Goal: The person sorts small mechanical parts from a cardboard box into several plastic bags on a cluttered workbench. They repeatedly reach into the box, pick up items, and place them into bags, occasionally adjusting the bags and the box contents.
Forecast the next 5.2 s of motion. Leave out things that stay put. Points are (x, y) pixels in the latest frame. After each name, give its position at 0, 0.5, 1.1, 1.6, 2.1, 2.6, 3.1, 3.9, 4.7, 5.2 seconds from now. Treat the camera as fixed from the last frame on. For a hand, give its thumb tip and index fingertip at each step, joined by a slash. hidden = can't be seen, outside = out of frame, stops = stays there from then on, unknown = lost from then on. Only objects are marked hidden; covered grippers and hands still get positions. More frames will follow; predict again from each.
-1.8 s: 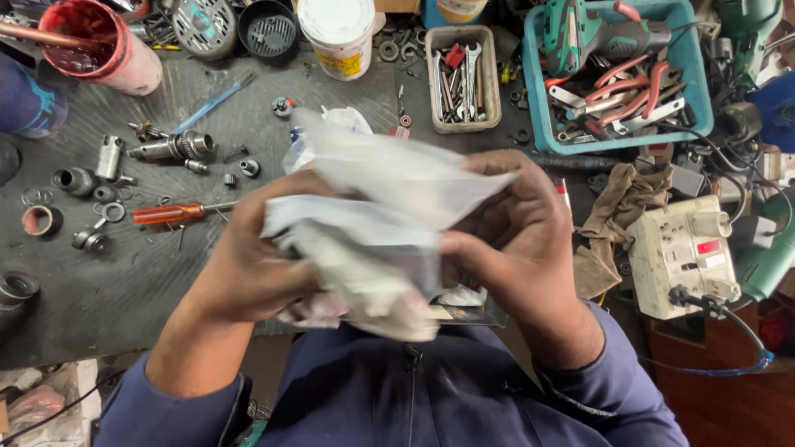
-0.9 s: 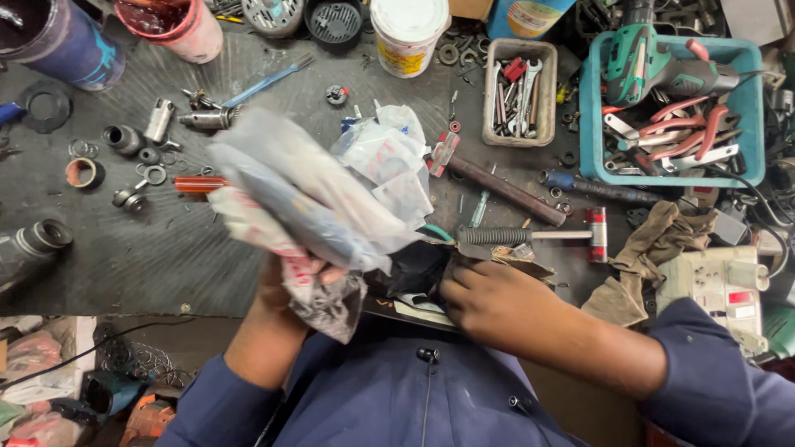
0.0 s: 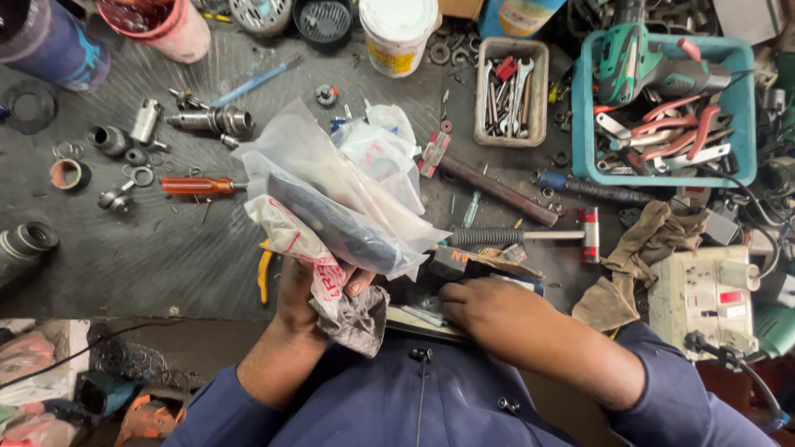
bunch of translucent plastic parts bags: (328, 209) (333, 210) (353, 221) (362, 229) (358, 218) (355, 216) (355, 217) (361, 221) (380, 231) (403, 226)
gray rag: (358, 320) (359, 320) (359, 329) (362, 330) (366, 328) (376, 333) (373, 326) (375, 331) (385, 335) (386, 334)
left hand: (297, 255)/(336, 228) (303, 254)/(341, 223) (353, 265)/(362, 245) (358, 274)/(362, 261) (348, 253)/(369, 230) (353, 272)/(367, 222) (337, 271)/(353, 216) (351, 279)/(370, 221) (372, 286)/(371, 253) (392, 283)/(385, 229)
right hand: (463, 326)/(447, 310) (454, 324)/(460, 311) (461, 334)/(449, 314) (482, 329)/(456, 312) (518, 324)/(469, 293) (429, 300)/(417, 283) (535, 340)/(500, 324) (480, 331)/(447, 315) (469, 313)/(445, 303) (491, 329)/(485, 324)

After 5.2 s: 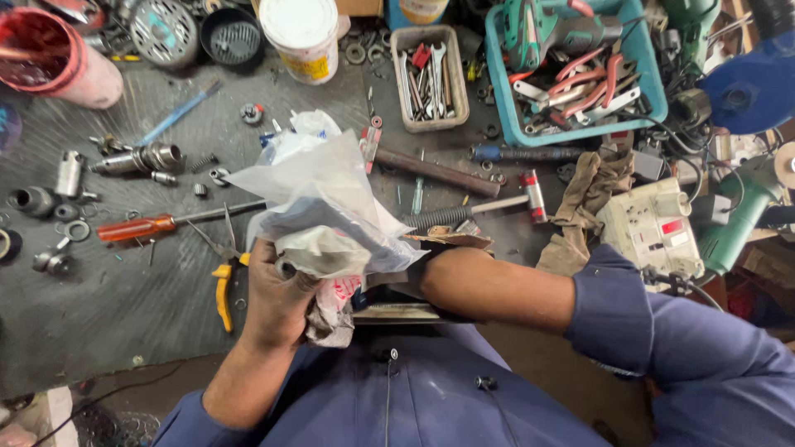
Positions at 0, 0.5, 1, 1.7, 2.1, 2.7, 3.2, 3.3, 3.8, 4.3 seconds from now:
bunch of translucent plastic parts bags: (325, 217) (329, 269) (323, 250) (309, 246) (296, 255) (309, 254) (322, 259) (324, 259) (309, 258) (316, 257)
gray rag: (329, 325) hidden hidden hidden hidden hidden hidden hidden (300, 352) hidden
left hand: (321, 273)/(313, 224) (328, 321)/(322, 257) (322, 307)/(306, 248) (303, 299)/(302, 252) (291, 314)/(294, 261) (311, 311)/(304, 261) (329, 313)/(312, 259) (330, 312)/(316, 261) (318, 311)/(301, 252) (321, 312)/(303, 253)
right hand: (450, 303)/(445, 300) (422, 297)/(389, 283) (418, 251)/(388, 243) (429, 306)/(410, 280) (430, 317)/(429, 307) (410, 315)/(399, 291) (412, 286)/(419, 275) (413, 281)/(418, 272) (450, 333)/(452, 335) (411, 301)/(414, 284)

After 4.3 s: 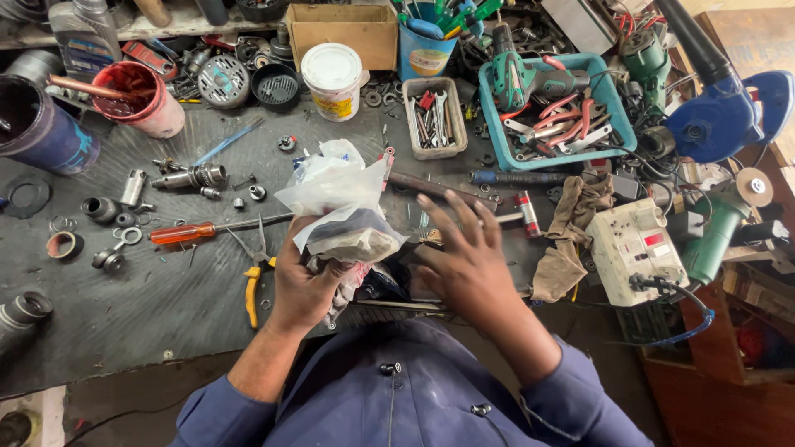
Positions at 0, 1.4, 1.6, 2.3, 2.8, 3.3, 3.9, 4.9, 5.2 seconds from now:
bunch of translucent plastic parts bags: (348, 221) (341, 216) (342, 215) (330, 213) (399, 234) (412, 226) (432, 198) (419, 198) (419, 198)
gray rag: hidden (343, 299) (343, 298) (343, 315) (343, 326) (355, 308) (335, 291) (272, 196) (274, 195)
small white packet with blue mark: hidden (449, 284) (445, 289) hidden hidden hidden hidden (459, 268) (459, 268)
left hand: (351, 262)/(337, 222) (352, 257)/(334, 216) (353, 255)/(335, 216) (332, 252)/(316, 213) (342, 243)/(361, 229) (361, 238)/(372, 221) (320, 224)/(320, 200) (299, 181)/(293, 173) (295, 173)/(290, 166)
right hand: (421, 274)/(424, 258) (468, 306)/(470, 302) (468, 305)/(464, 295) (412, 273)/(402, 264) (433, 238)/(420, 213) (433, 252)/(449, 193) (434, 222)/(457, 145) (369, 196)/(346, 157) (390, 185)/(378, 162)

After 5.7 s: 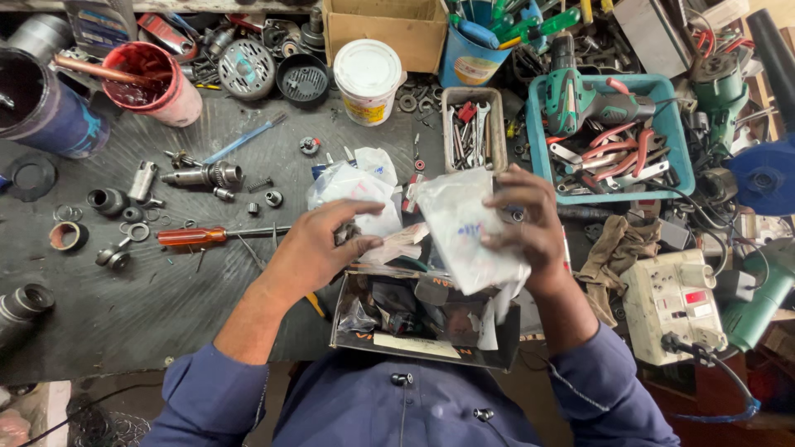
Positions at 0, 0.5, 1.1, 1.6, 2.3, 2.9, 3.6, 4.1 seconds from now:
gray rag: (344, 233) (338, 241) (332, 249) (335, 252) (340, 257) hidden hidden hidden
small clear bag with ring: hidden (353, 192) (373, 198) (350, 201) (394, 210) (419, 190) stops
left hand: (381, 244)/(379, 206) (351, 207)/(327, 183) (357, 196)/(342, 193) (351, 214)/(335, 187) (375, 209)/(367, 207) (390, 242)/(394, 234) (385, 253)/(404, 209) (341, 239)/(326, 202)
right hand: (478, 244)/(490, 240) (457, 219)/(488, 173) (432, 238)/(439, 182) (438, 222)/(435, 197) (427, 225)/(421, 185) (434, 260)/(426, 203) (463, 231)/(446, 226) (438, 250)/(429, 239)

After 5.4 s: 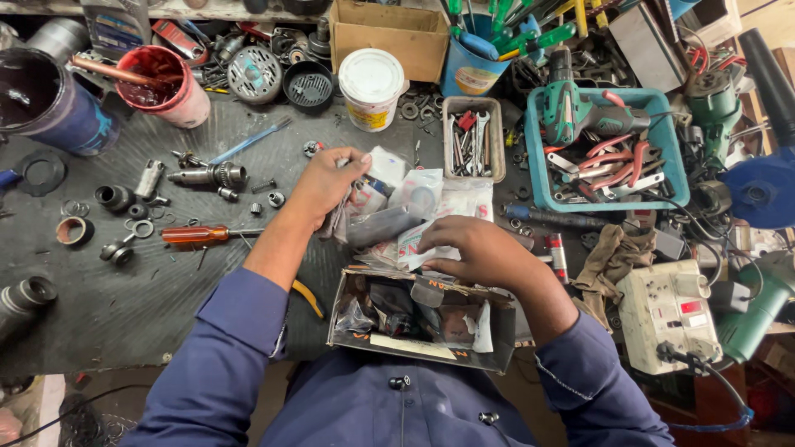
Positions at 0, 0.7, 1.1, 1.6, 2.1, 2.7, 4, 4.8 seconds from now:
gray rag: (335, 217) hidden hidden hidden (306, 269) (287, 269) (296, 264) (296, 264)
crumpled clear bag with blue print: (353, 317) (353, 317) (353, 317) (353, 317) (353, 317) (391, 316) (379, 346) (393, 312)
white plastic packet with red print: (366, 184) (353, 196) (362, 213) (361, 191) stops
left hand: (381, 149)/(383, 160) (353, 207)/(337, 182) (337, 224)/(333, 211) (333, 205)/(309, 170) (308, 250)/(302, 234) (257, 273)/(261, 260) (384, 334)/(406, 299) (354, 279)/(370, 272)
right hand: (430, 268)/(423, 252) (431, 269)/(428, 259) (432, 269)/(430, 257) (466, 269)/(462, 255) (372, 338)/(377, 308) (415, 323)/(396, 297) (391, 387)/(411, 339) (429, 304)/(416, 327)

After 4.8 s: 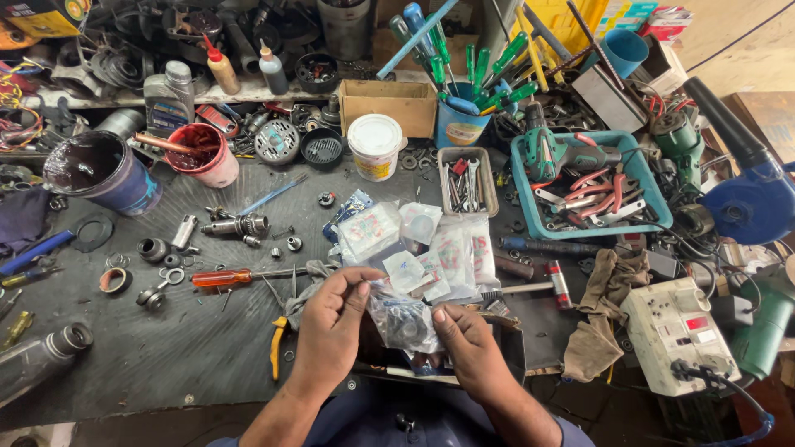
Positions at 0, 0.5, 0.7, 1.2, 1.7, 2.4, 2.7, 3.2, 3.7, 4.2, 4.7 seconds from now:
crumpled clear bag with blue print: (402, 320) (269, 303) (262, 310) (246, 327) stops
dark packet with barcode label: hidden hidden (468, 329) hidden hidden hidden hidden hidden hidden hidden (485, 341)
left hand: (367, 286)/(380, 282) (254, 298)/(265, 284) (280, 303)/(280, 278) (368, 330)/(361, 294) (360, 344)/(372, 306) (356, 338)/(369, 304) (353, 335)/(362, 301) (360, 340)/(370, 306) (359, 340)/(368, 304) (367, 339)/(372, 302) (405, 347)/(418, 329)
right hand: (435, 313)/(425, 338) (430, 355)/(425, 347) (402, 392)/(393, 360) (452, 345)/(462, 338) (446, 337)/(462, 343) (409, 356)/(406, 354) (429, 352)/(428, 350) (415, 338)/(408, 330) (432, 351)/(439, 352) (431, 358)/(418, 358) (523, 359)/(514, 337)

